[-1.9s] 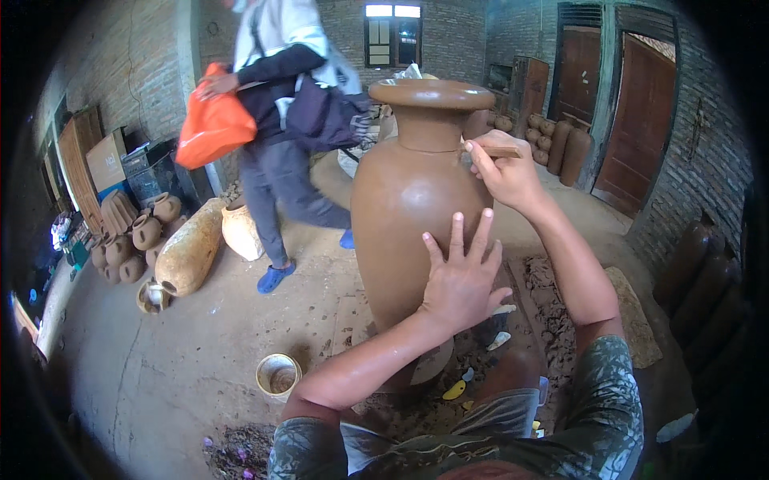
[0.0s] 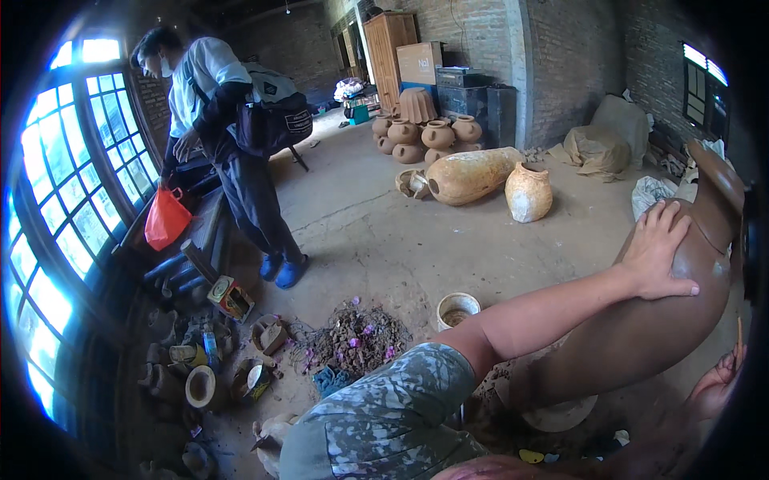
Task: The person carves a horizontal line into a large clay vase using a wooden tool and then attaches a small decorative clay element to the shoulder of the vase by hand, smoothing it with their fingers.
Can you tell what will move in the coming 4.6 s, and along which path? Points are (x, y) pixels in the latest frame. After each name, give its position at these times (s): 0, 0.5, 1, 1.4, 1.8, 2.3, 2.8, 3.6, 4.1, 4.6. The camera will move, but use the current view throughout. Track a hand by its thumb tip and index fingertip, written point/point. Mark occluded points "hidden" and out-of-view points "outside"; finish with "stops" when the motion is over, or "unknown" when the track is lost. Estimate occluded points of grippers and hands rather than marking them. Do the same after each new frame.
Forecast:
large brown clay vase: (655, 288) (655, 288) (655, 288) (655, 288) (671, 289) (672, 283) (673, 283) (669, 287) (670, 296) (665, 286)
wooden carving tool: hidden hidden hidden (726, 362) (723, 276) (720, 264) (726, 281) hidden (736, 295) (734, 284)
left hand: (683, 292)/(679, 215) (683, 293)/(679, 216) (688, 298)/(687, 220) (686, 292)/(686, 218) (696, 292)/(681, 219) (686, 287)/(677, 215) (663, 252)/(672, 202) (664, 255)/(672, 204) (687, 284)/(679, 218) (661, 289)/(673, 206)

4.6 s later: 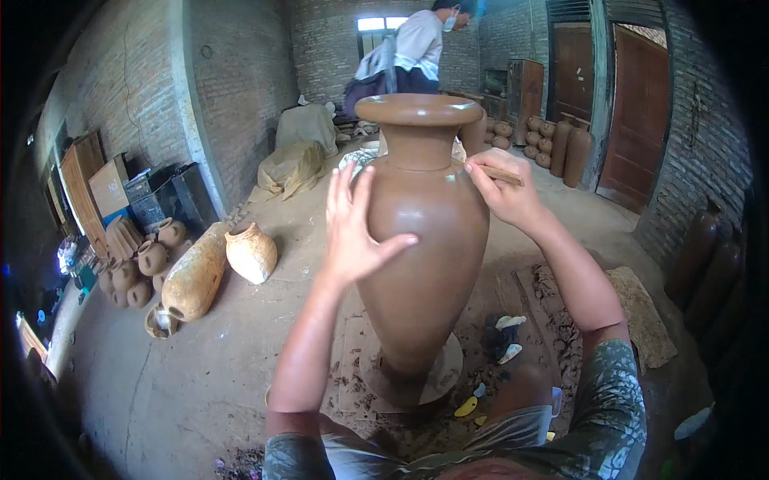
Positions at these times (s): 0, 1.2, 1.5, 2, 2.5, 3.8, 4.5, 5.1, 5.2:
large brown clay vase: (419, 233) (418, 235) (417, 237) (411, 243) (393, 266) stops
wooden carving tool: (490, 172) (486, 164) (470, 168) (544, 186) hidden hidden hidden hidden hidden
left hand: (416, 243)/(376, 173) (418, 264)/(384, 197) (417, 257)/(362, 184) (413, 247)/(359, 188) (355, 190)/(340, 160) unknown
right hand: (474, 168)/(474, 166) (461, 163)/(462, 164) (453, 164)/(455, 164) (526, 181)/(519, 178) (515, 455)/(515, 453) (598, 371)/(604, 377) (602, 377)/(607, 387) (598, 384)/(598, 385) (598, 383)/(598, 383)

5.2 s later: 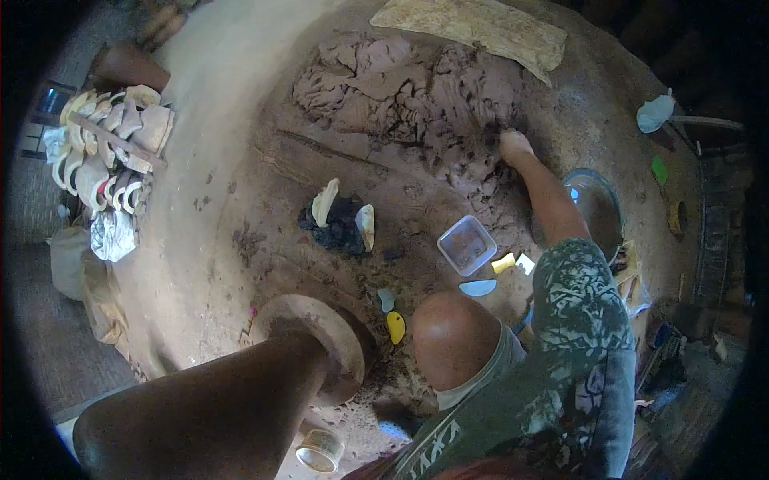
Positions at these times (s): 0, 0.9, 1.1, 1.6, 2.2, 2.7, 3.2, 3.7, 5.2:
large brown clay vase: (195, 418) (195, 418) (195, 418) (195, 418) (195, 418) (195, 418) (195, 418) (195, 418) (165, 470)
small lump of clay: hidden (493, 146) (496, 146) (414, 121) outside outside outside outside outside
round pottery turntable: (309, 348) (309, 348) (309, 348) (309, 348) (309, 348) (309, 348) (309, 348) (309, 348) (307, 431)
right hand: (504, 141)/(504, 139) (500, 139)/(510, 145) (497, 141)/(507, 143) (412, 131)/(408, 123) outside outside outside unknown

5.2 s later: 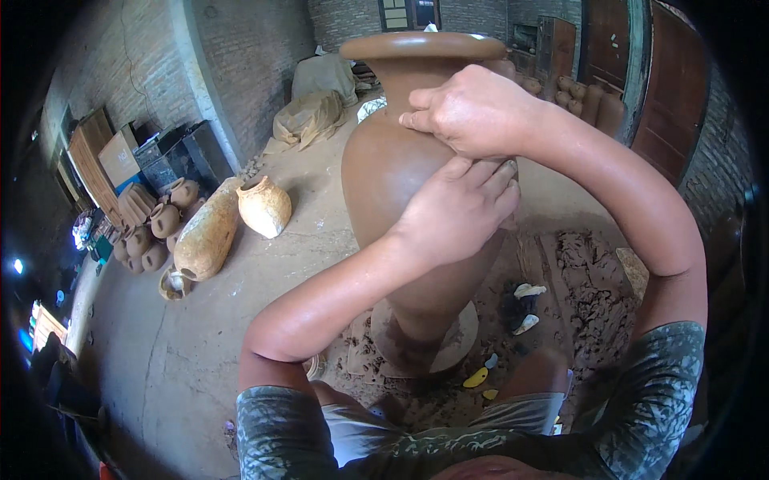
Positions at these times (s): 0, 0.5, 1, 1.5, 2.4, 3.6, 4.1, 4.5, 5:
large brown clay vase: (423, 192) (429, 189) (426, 199) (426, 199) (426, 199) (429, 195) (438, 191) (442, 192) (457, 204)
small lump of clay: (507, 218) (476, 245) (499, 215) (543, 250) (525, 207) (494, 225) (456, 236) (454, 223) (506, 254)
round pottery turntable: (423, 332) (429, 331) (430, 346) (430, 346) (430, 346) (427, 339) (432, 335) (442, 339) (467, 359)
left hand: (495, 218)/(508, 180) (465, 246)/(481, 206) (523, 218)/(507, 229) (556, 221)/(544, 268) (552, 201)/(540, 193) (505, 230)/(495, 199) (460, 257)/(443, 222) (461, 241)/(444, 206) (525, 225)/(523, 257)
right hand: (442, 130)/(427, 121) (477, 125)/(427, 118) (526, 229)/(516, 172) (559, 253)/(548, 223) (579, 153)/(580, 135) (439, 127)/(415, 114) (462, 126)/(426, 115) (529, 134)/(505, 114) (531, 275)/(526, 247)

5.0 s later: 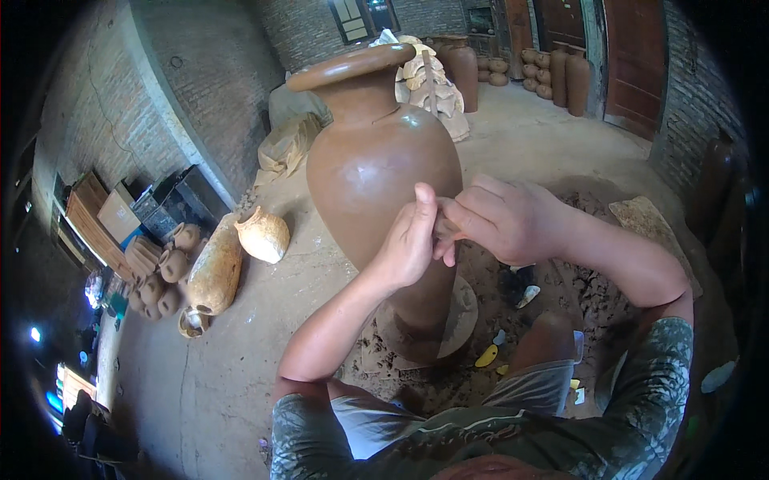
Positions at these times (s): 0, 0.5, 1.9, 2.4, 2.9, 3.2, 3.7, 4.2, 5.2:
small lump of clay: (442, 224) (456, 208) (477, 156) (463, 165) (418, 205) (406, 211) (415, 194) (486, 208) hidden
left hand: (446, 195)/(464, 224) (462, 194)/(467, 210) (486, 163)/(477, 138) (472, 181)/(460, 152) (432, 211)/(427, 184) (416, 220)/(412, 191) (442, 195)/(432, 185) (481, 169)/(499, 205) (481, 139)/(455, 113)
right hand: (474, 238)/(457, 214) (470, 219)/(454, 191) (387, 122)/(372, 118) (391, 129)/(371, 122) (403, 130)/(367, 123) (426, 112)/(383, 118) (484, 210)/(470, 179) (503, 211)/(490, 180) unknown

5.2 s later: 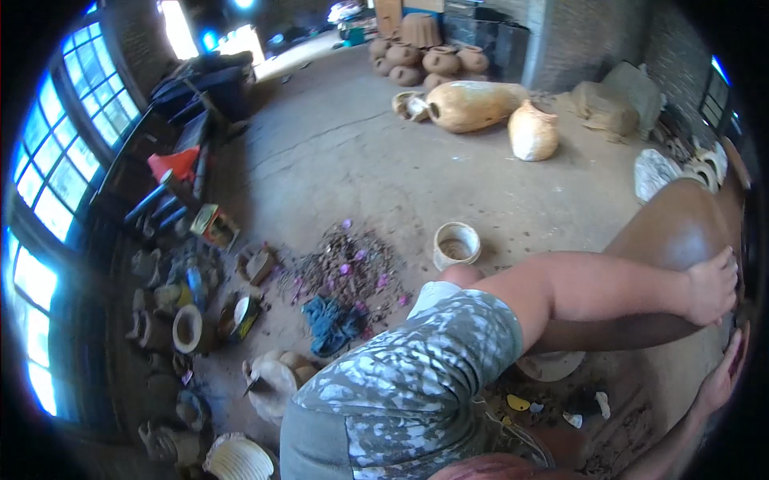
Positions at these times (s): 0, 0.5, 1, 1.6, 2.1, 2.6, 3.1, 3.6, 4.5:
large brown clay vase: (661, 264) (661, 264) (661, 264) (671, 261) (676, 262) (683, 262) (687, 262) stops
small lump of clay: hidden hidden hidden hidden hidden (695, 299) (687, 268) (704, 284) (716, 268)
round pottery turntable: (547, 354) (547, 354) (547, 354) (559, 334) (563, 330) (576, 327) (586, 332) (610, 344) (610, 344)
left hand: (719, 322)/(731, 288) (717, 319)/(727, 288) (715, 329)/(723, 303) (711, 335)/(725, 313) (707, 328)/(721, 309) (695, 317)/(713, 298) (679, 287)/(695, 265) (707, 300)/(707, 292) (731, 259)/(721, 269)

